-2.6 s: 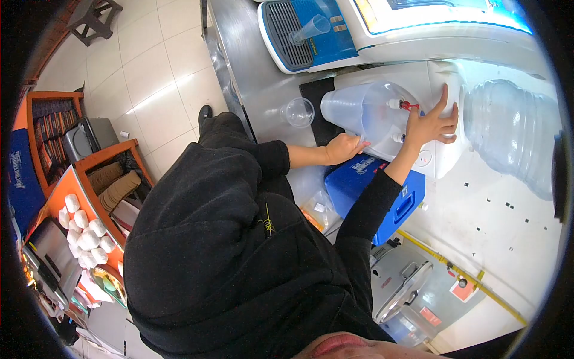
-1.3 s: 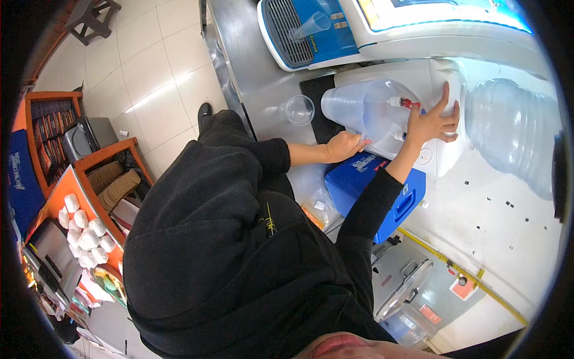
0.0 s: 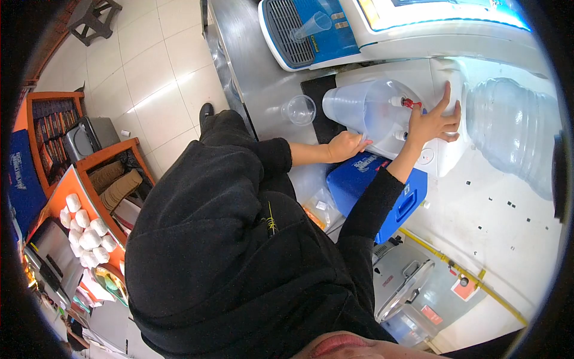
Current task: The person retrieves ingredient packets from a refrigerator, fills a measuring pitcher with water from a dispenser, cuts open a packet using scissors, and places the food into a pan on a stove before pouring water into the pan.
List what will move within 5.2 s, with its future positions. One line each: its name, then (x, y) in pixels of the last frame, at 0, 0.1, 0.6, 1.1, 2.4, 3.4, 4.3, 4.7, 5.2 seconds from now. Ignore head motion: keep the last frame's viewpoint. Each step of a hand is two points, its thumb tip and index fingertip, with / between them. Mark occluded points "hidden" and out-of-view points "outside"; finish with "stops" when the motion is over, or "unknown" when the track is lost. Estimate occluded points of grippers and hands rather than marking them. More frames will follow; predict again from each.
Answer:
translucent measuring pitcher: (368, 112) (368, 112) (364, 118) (365, 143) (312, 306) (347, 305) hidden hidden hidden
plastic packet of orange-brown paste: (316, 215) (316, 215) (316, 215) (308, 227) (217, 297) (237, 318) (233, 358) (185, 348) (176, 353)
black-handled scissors: hidden hidden hidden hidden hidden hidden (161, 334) (141, 316) outside
left hand: (368, 144)/(361, 145) (368, 144)/(361, 144) (364, 145)/(356, 150) (349, 163)/(337, 172) (303, 302)/(290, 299) (341, 305)/(334, 303) outside/(230, 358) (190, 358)/(186, 354) outside
right hand: (420, 104)/(446, 84) (420, 104)/(446, 84) (426, 145)/(453, 141) (322, 229)/(330, 232) (216, 313)/(213, 310) (240, 330)/(236, 324) (201, 340)/(201, 339) (141, 288)/(138, 288) (167, 341)/(161, 336)

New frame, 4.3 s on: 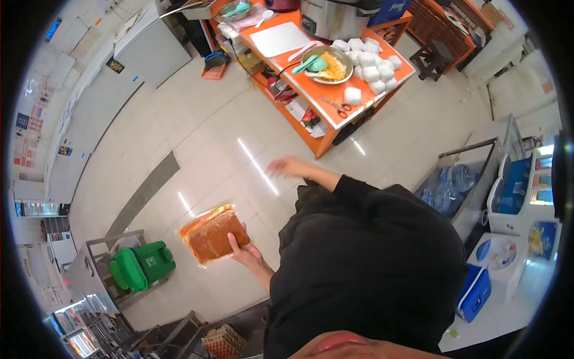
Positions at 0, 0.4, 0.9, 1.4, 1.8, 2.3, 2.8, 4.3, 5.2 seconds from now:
plastic packet of orange-brown paste: (214, 235) (268, 133) (261, 108) (259, 104) (259, 102) (288, 107) (299, 109) (293, 115) (295, 124)
black-handled scissors: (338, 107) (337, 90) (351, 73) (326, 61) (319, 62) (324, 47) (323, 49) (328, 52) (314, 74)
left hand: (228, 236)/(221, 229) (271, 137)/(261, 133) (258, 108)/(252, 105) (259, 102)/(249, 100) (264, 104)/(254, 100) (293, 104)/(285, 100) (302, 107)/(297, 102) (293, 114)/(291, 110) (296, 120)/(294, 122)
right hand: (280, 173)/(277, 175) (341, 106)/(341, 103) (353, 111)/(343, 106) (327, 113)/(314, 107) (324, 116)/(318, 91) (323, 106)/(311, 74) (317, 97)/(310, 86) (317, 102)/(306, 90) (310, 117)/(305, 112)

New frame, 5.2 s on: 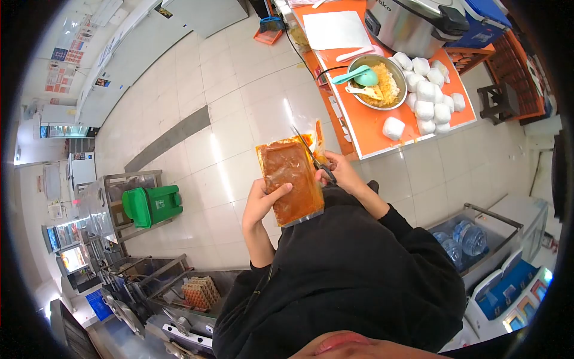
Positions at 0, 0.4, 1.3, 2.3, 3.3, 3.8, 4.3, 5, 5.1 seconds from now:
plastic packet of orange-brown paste: (291, 181) (301, 188) (256, 164) (130, 251) (117, 236) (122, 227) (105, 249) (129, 313) (131, 318)
black-handled scissors: (314, 157) (323, 149) (360, 154) hidden hidden hidden hidden hidden hidden
clear plastic strip with orange stains: (317, 139) (324, 132) (284, 154) (134, 238) (117, 226) (117, 218) hidden hidden hidden
left hand: (289, 184)/(290, 179) (293, 191)/(296, 181) (247, 168)/(254, 152) (131, 256)/(130, 248) (117, 238)/(117, 235) (121, 229)/(123, 226) (104, 249)/(107, 251) (132, 314)/(133, 318) (133, 318)/(134, 323)
right hand: (315, 173)/(313, 163) (324, 159)/(319, 155) (354, 159)/(363, 150) (234, 167)/(238, 167) (140, 179)/(144, 176) (124, 181)/(126, 179) (101, 244)/(105, 245) (129, 313)/(130, 315) (134, 318)/(135, 320)

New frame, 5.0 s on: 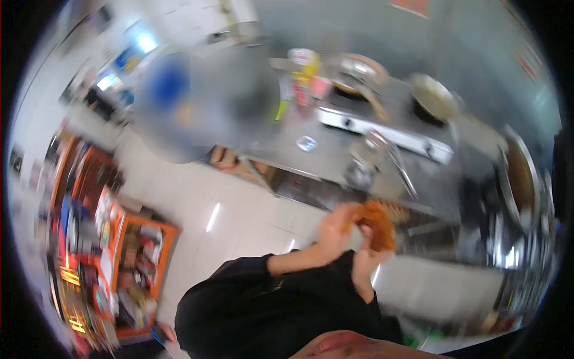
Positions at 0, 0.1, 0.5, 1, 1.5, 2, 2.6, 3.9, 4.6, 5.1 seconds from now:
plastic packet of orange-brown paste: (375, 226) (388, 205) (442, 146) (444, 116) (442, 94) (436, 92) (440, 96) (444, 93) (447, 83) (409, 103)
left hand: (355, 221)/(358, 208) (368, 205)/(370, 189) (435, 146)/(431, 140) (439, 112)/(437, 111) (439, 81)/(440, 92) (430, 80)/(426, 80) (443, 88)/(439, 89) (434, 81)/(434, 81) (438, 68)/(432, 68) (393, 129)/(381, 117)
right hand: (369, 227)/(380, 218) (382, 203)/(393, 195) (442, 146)/(443, 141) (450, 111)/(446, 112) (446, 92)/(443, 93) (446, 95)/(443, 98) (452, 89)/(453, 90) (457, 90)/(455, 89) (467, 91)/(464, 88) (437, 114)/(429, 109)

